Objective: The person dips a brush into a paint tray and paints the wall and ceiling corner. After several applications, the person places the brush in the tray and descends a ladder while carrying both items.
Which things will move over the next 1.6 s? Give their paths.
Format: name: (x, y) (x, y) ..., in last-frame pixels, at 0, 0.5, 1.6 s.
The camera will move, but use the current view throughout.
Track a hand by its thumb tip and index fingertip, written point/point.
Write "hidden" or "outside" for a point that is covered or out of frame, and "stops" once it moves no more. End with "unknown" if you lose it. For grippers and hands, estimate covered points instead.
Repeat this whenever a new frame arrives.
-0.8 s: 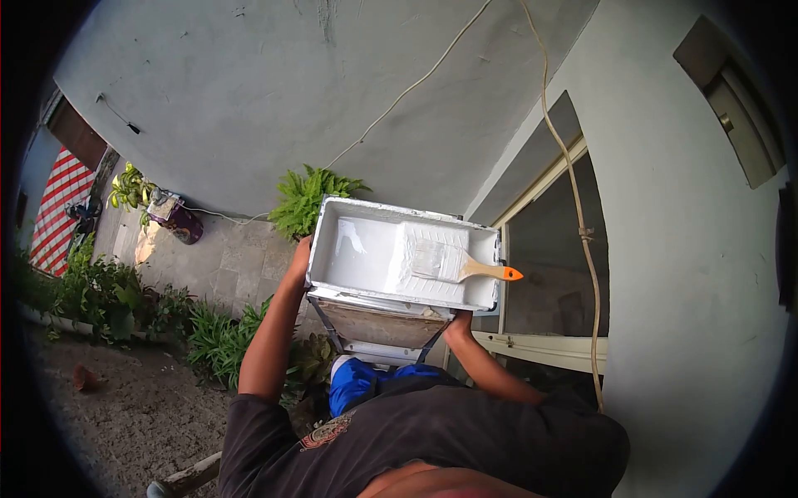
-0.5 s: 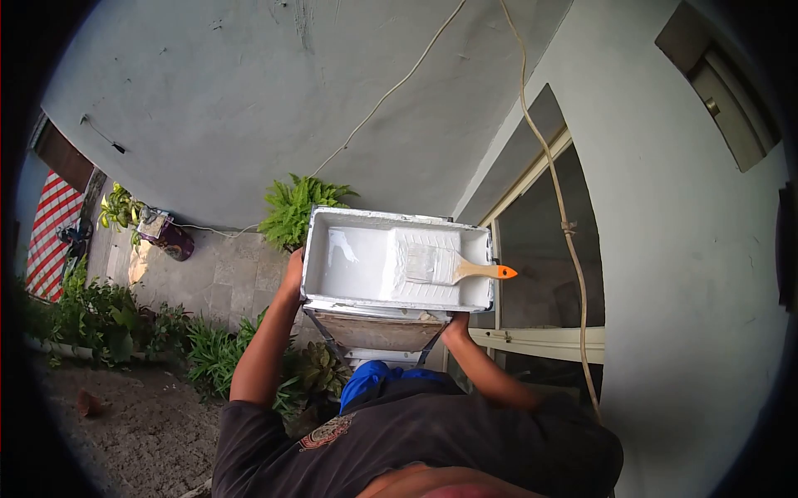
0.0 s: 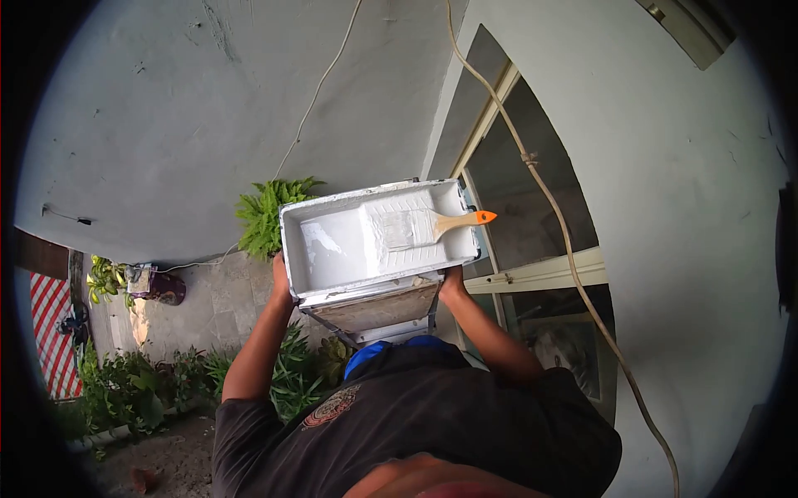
left hand: (293, 249)/(304, 249) (298, 246)/(308, 245) (295, 252)/(287, 221)
right hand: (446, 247)/(434, 241) (452, 241)/(437, 234) (481, 233)/(468, 219)

